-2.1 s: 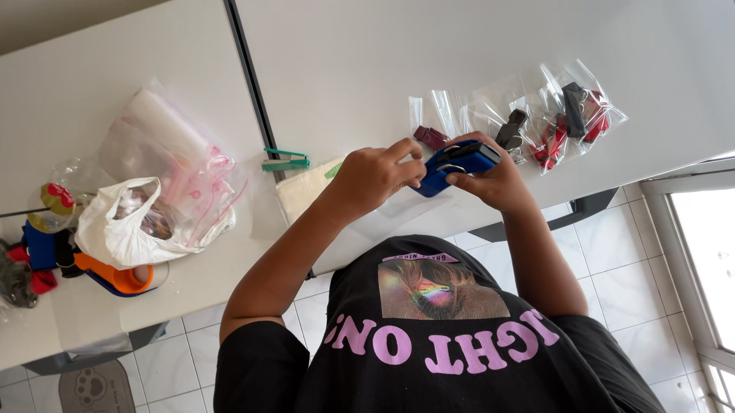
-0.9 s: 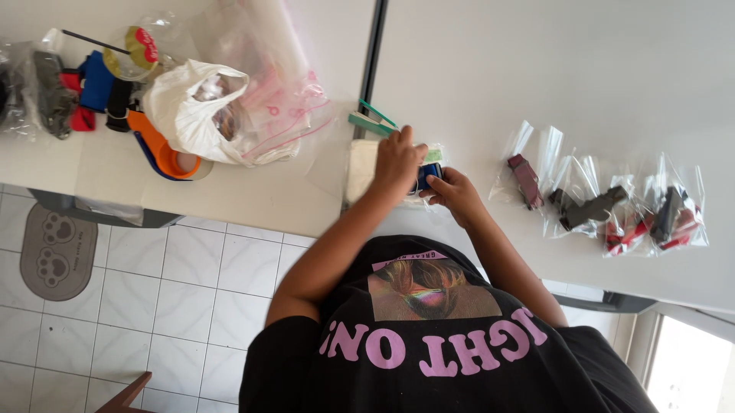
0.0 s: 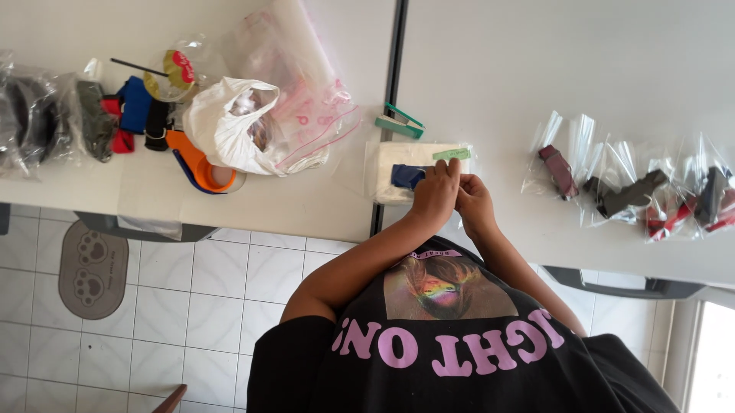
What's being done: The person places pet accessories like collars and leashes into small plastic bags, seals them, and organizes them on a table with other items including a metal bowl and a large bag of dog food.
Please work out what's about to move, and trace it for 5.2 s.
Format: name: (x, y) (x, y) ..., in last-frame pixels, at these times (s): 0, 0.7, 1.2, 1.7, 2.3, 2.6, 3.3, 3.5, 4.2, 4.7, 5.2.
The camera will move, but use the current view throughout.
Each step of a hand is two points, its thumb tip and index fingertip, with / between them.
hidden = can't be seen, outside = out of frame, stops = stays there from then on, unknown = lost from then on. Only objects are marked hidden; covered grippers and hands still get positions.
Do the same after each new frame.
blue pet collar: (413, 177) (410, 172) (403, 173) (398, 172) (409, 184) (421, 181) (505, 213) (535, 218) (548, 214) (550, 213) (541, 223)
small clear packaging bag: (403, 181) (405, 174) (397, 177) (393, 178) (417, 190) (427, 187) (500, 209) (535, 211) (552, 211) (555, 210) (545, 217)
left hand: (450, 184)/(451, 169) (454, 198)/(457, 191) (453, 199)/(455, 192) (433, 183)/(439, 177) (426, 182)/(423, 170) (424, 162)/(419, 159) (480, 186)/(483, 181) (513, 198)/(510, 190) (548, 187)/(528, 188) (551, 185)/(528, 186) (554, 197)/(533, 163)
right hand: (451, 182)/(452, 179) (446, 188)/(443, 178) (443, 184)/(439, 177) (442, 170)/(445, 164) (441, 164)/(445, 159) (469, 171)/(460, 156) (537, 206)/(542, 192) (571, 208)/(576, 204) (585, 208)/(588, 194) (605, 203)/(601, 202) (579, 201)/(581, 204)

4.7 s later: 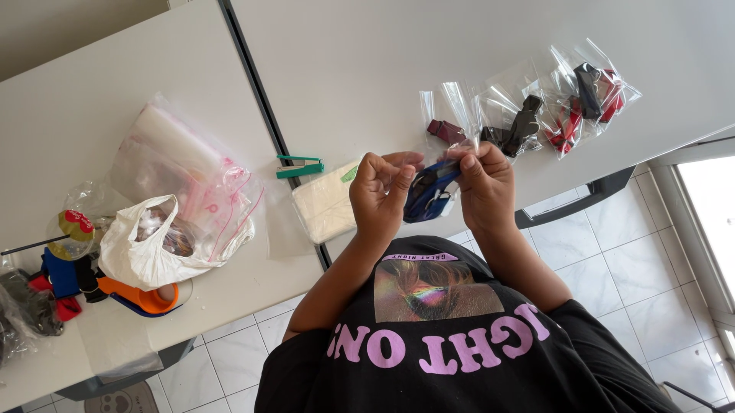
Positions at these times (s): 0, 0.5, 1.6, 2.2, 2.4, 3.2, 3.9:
blue pet collar: (430, 190) (433, 199) (426, 193) (403, 186) (394, 181) (407, 180) (378, 215)
small clear packaging bag: (432, 186) (433, 193) (423, 186) (401, 173) (392, 164) (404, 163) (381, 204)
left hand: (412, 169)/(397, 178) (427, 174)/(397, 154) (420, 182)/(388, 143) (384, 168)/(381, 150) (372, 166)/(365, 150) (391, 181)/(378, 162) (345, 198)/(360, 180)
right hand: (469, 159)/(469, 158) (454, 165)/(459, 165) (446, 176)/(441, 168) (434, 174)/(430, 157) (412, 207)/(415, 179) (430, 186)/(432, 172) (400, 171)/(398, 173)

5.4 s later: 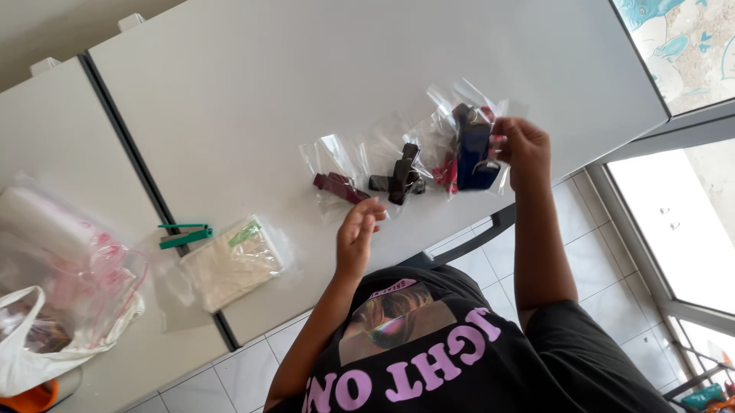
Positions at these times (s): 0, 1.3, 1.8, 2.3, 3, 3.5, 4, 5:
blue pet collar: (475, 151) (414, 56) stops
small clear packaging bag: (478, 145) (419, 51) stops
white plastic carrier bag: (29, 350) (29, 350) (1, 345) outside outside (19, 354) stops
knotted translucent bag with brown contents: (40, 333) (40, 333) (40, 333) (12, 335) (46, 338) (257, 304) (339, 284) (358, 273)
left hand: (370, 219)/(376, 201) (183, 324)/(163, 320) (62, 333)/(33, 327) (61, 354)/(9, 369) (73, 359)/(18, 372) (274, 292)/(257, 292) (337, 271)/(336, 270) (358, 262)/(353, 255)

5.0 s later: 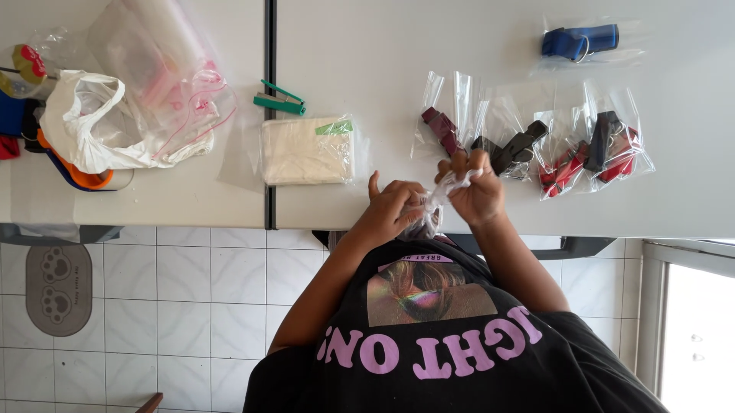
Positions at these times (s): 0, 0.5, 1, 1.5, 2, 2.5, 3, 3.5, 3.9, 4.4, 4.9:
knotted translucent bag with brown contents: (427, 213) (405, 223) (330, 222) (241, 210) (186, 185) (166, 147) (155, 137) (189, 144) (183, 150) (178, 145) (115, 144)
left hand: (420, 209)/(419, 200) (401, 218)/(392, 217) (325, 220)/(311, 222) (256, 201)/(252, 195) (178, 186)/(184, 182) (180, 159)/(179, 157) (189, 152)/(185, 149) (186, 153)/(183, 146) (185, 150)/(182, 146) (200, 158)/(196, 148) (131, 180)/(117, 164)
right hand: (468, 173)/(470, 180) (410, 214)/(414, 209) (337, 205)/(349, 199) (265, 195)/(265, 182) (218, 171)/(217, 166) (212, 146)/(209, 144) (196, 135)/(185, 131) (237, 131)/(231, 129) (217, 141)/(218, 139) (217, 115)/(213, 115) (191, 136)/(211, 145)

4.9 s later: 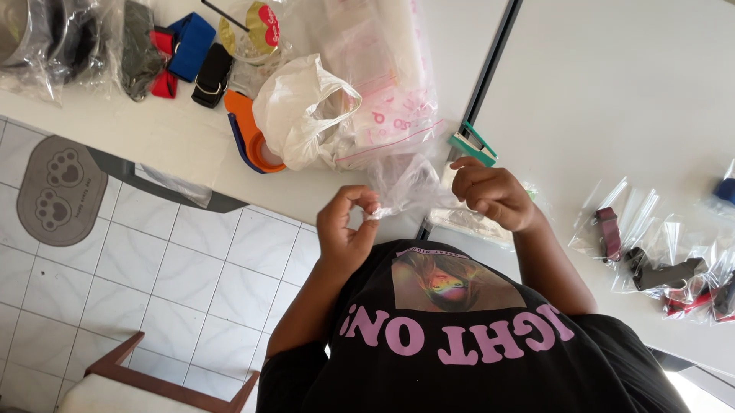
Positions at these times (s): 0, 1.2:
left hand: (374, 209)/(374, 192) (399, 206)/(378, 165)
right hand: (480, 203)/(480, 210) (423, 198)/(423, 189)

